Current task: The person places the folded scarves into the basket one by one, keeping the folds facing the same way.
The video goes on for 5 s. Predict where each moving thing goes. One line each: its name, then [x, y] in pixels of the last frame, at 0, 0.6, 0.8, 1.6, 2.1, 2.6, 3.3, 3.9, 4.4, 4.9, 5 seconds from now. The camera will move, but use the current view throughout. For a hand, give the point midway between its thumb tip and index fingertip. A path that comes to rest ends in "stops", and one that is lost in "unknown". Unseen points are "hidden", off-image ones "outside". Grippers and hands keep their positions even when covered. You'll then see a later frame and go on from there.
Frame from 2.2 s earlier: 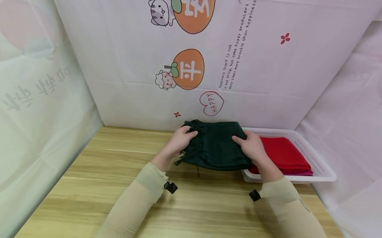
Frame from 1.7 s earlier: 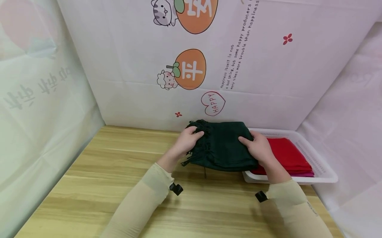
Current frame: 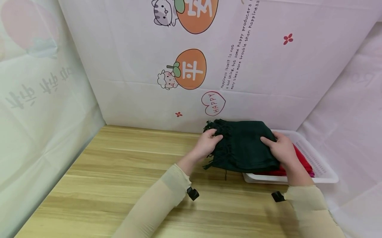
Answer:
dark green folded scarf: [243, 146] [248, 148] [250, 147] [259, 145] [265, 144] [270, 144] [274, 145] [276, 146] [277, 148] stops
left hand: [223, 132] [229, 134] [230, 134] [238, 132] [245, 131] [249, 133] [254, 135] [257, 136] [258, 137] stops
right hand: [267, 134] [272, 135] [273, 135] [281, 135] [289, 134] [293, 134] [299, 135] [301, 135] [303, 137] stops

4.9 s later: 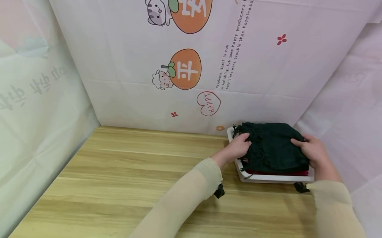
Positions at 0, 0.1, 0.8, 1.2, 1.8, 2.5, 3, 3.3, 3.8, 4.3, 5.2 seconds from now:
left hand: [254, 137] [254, 137] [255, 139] [254, 139] [256, 144] [257, 148] [256, 149] [255, 148] [251, 145] [246, 143] [222, 139]
right hand: [298, 136] [299, 136] [298, 138] [299, 138] [298, 142] [298, 143] [298, 144] [298, 144] [296, 143] [288, 140] [268, 139]

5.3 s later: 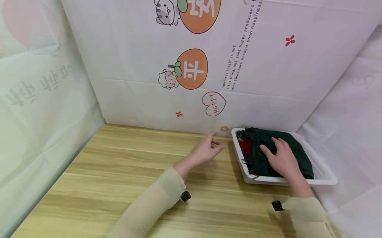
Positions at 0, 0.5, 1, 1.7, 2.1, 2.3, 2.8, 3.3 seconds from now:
left hand: [224, 138] [211, 137] [200, 136] [201, 138] [199, 138] [197, 138] [191, 137] [182, 137]
right hand: [272, 141] [262, 142] [256, 143] unknown

